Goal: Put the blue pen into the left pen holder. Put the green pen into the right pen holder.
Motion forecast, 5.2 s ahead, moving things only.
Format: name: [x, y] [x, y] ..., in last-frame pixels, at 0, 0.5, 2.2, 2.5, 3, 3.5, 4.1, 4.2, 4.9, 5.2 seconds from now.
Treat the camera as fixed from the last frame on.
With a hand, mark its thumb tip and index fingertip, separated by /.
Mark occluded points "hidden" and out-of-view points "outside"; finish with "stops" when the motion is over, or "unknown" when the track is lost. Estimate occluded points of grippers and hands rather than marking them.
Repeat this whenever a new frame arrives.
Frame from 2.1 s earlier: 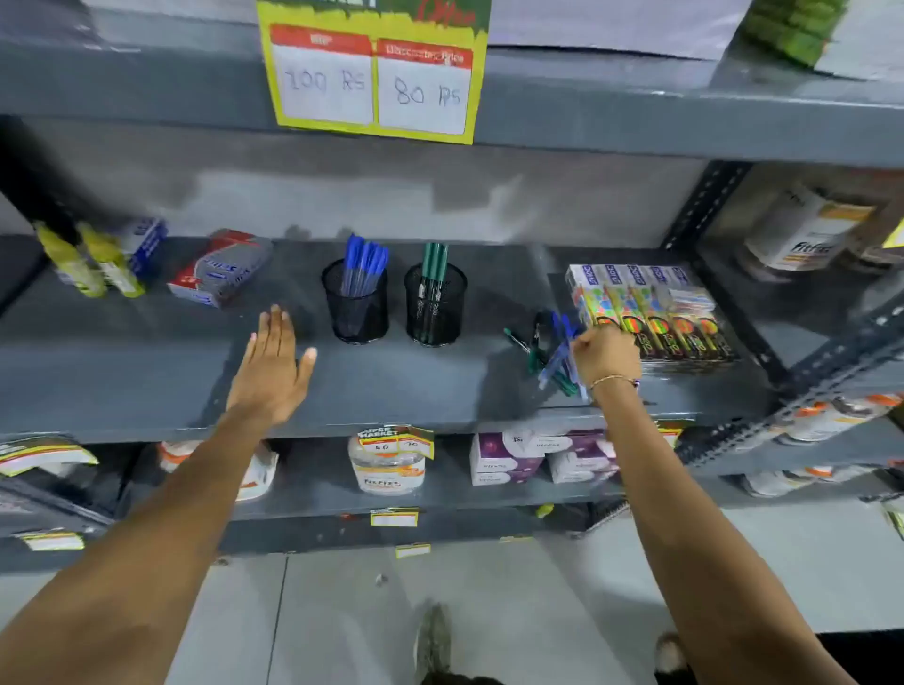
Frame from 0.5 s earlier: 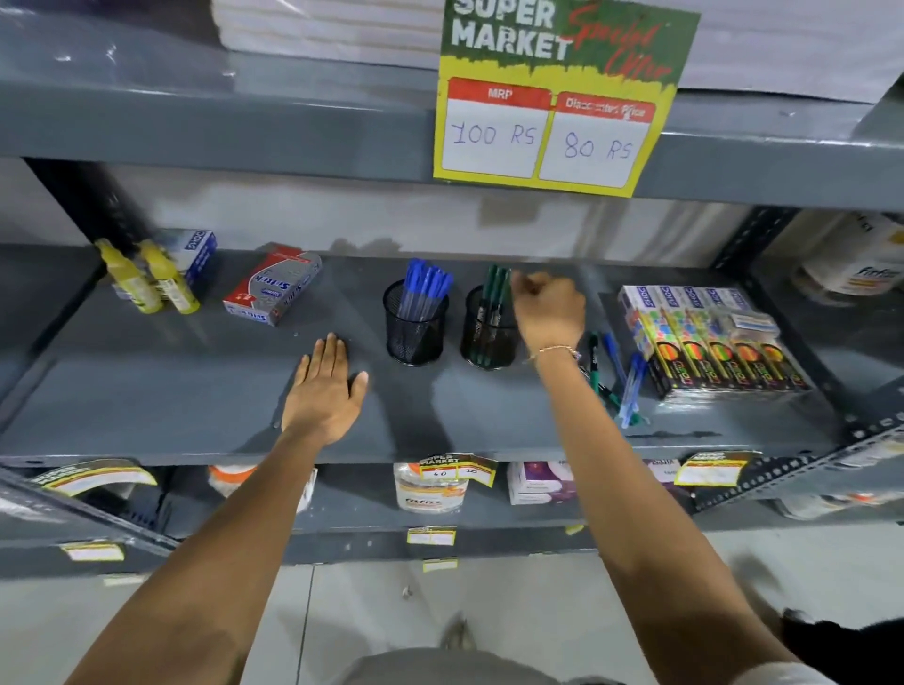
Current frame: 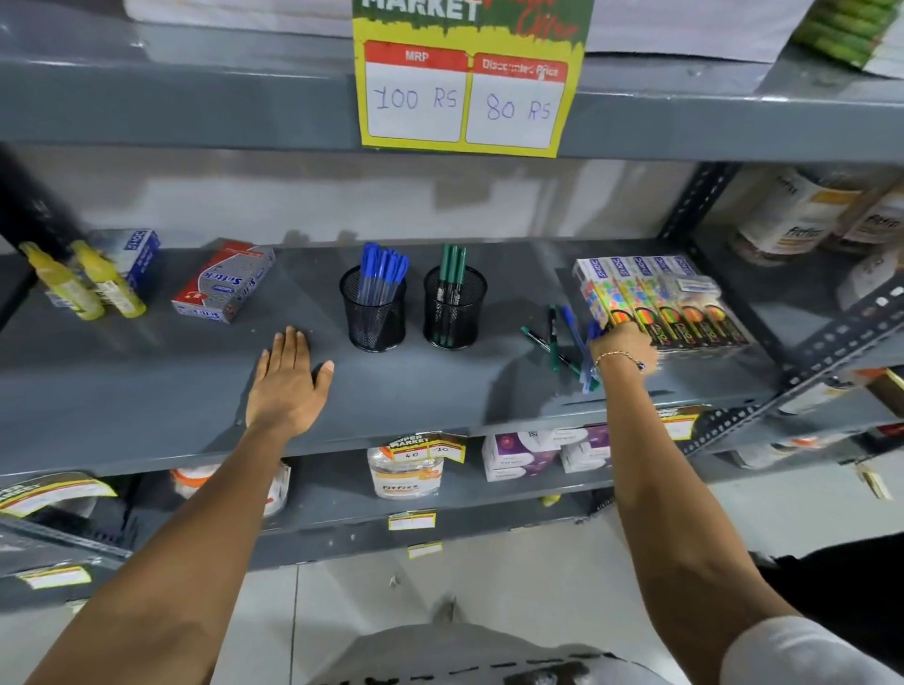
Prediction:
blue pen: [581, 309] [576, 265] hidden hidden hidden hidden hidden hidden hidden hidden
blue pen: hidden hidden [585, 298] [474, 207] [383, 272] hidden hidden hidden hidden hidden
blue pen: [575, 335] [575, 335] [575, 335] [575, 335] [575, 335] [570, 305] [563, 265] [534, 242] [397, 268] hidden

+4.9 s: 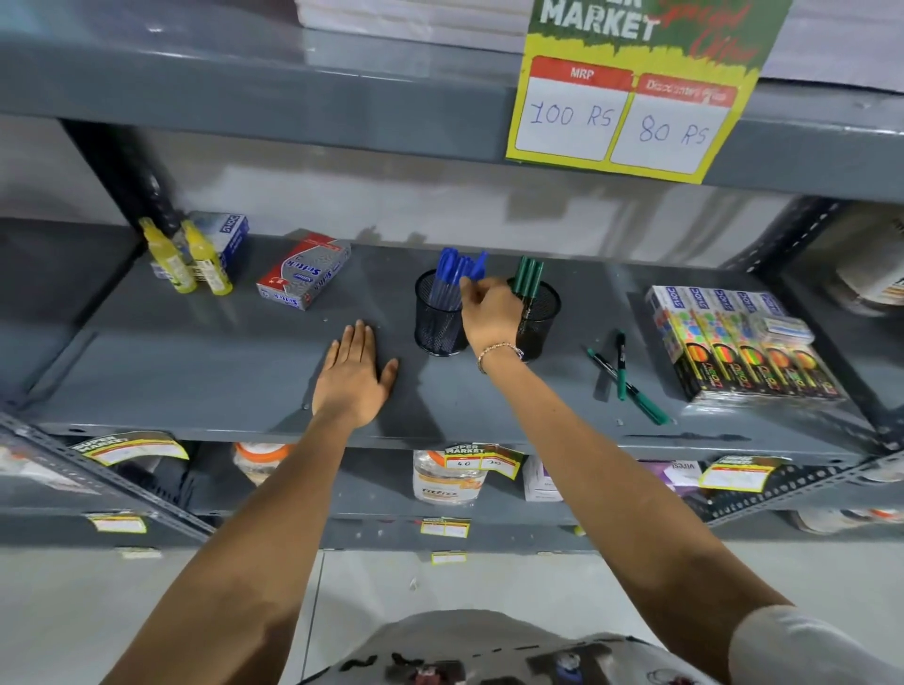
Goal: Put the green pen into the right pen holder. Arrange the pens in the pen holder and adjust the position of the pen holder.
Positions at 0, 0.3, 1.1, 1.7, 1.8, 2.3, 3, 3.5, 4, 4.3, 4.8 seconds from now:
green pen: [621, 366] [621, 366] [623, 365] [574, 278] [562, 292] [541, 294] hidden hidden hidden hidden hidden
green pen: [629, 387] [629, 387] [629, 387] [629, 387] [629, 387] [629, 387] [654, 394] [615, 278] [557, 288] [558, 284] hidden
right hand: [468, 275]/[470, 295] [515, 270]/[508, 274] [613, 387]/[642, 389] [605, 245]/[601, 252] [580, 256]/[579, 265] [615, 297]/[606, 298] [646, 391]/[658, 391] [608, 221]/[606, 228] [543, 264]/[550, 279] [548, 259]/[552, 274] [566, 258]/[566, 257]

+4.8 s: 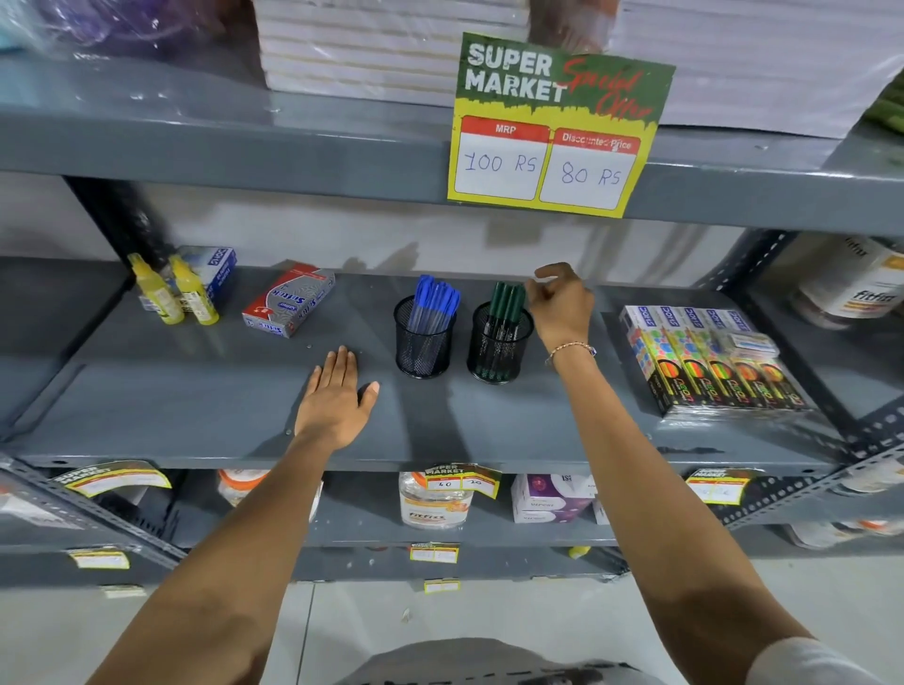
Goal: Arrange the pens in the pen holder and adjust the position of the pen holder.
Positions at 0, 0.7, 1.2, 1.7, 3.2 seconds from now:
black mesh holder with blue pens: [424, 338] [424, 338] [424, 338] [423, 334] [432, 415]
black mesh holder with green pens: [499, 343] [499, 343] [499, 343] [499, 343] [515, 406]
bunch of blue pens: [431, 309] [430, 303] [416, 298] [423, 303] [427, 368]
left hand: [371, 382]/[347, 351] [425, 308]/[424, 258] [411, 304]/[405, 266] [432, 358]/[377, 311] [448, 440]/[412, 397]
right hand: [535, 282]/[535, 281] [438, 299]/[449, 305] [420, 297]/[431, 279] [551, 319]/[559, 311] [490, 439]/[535, 383]

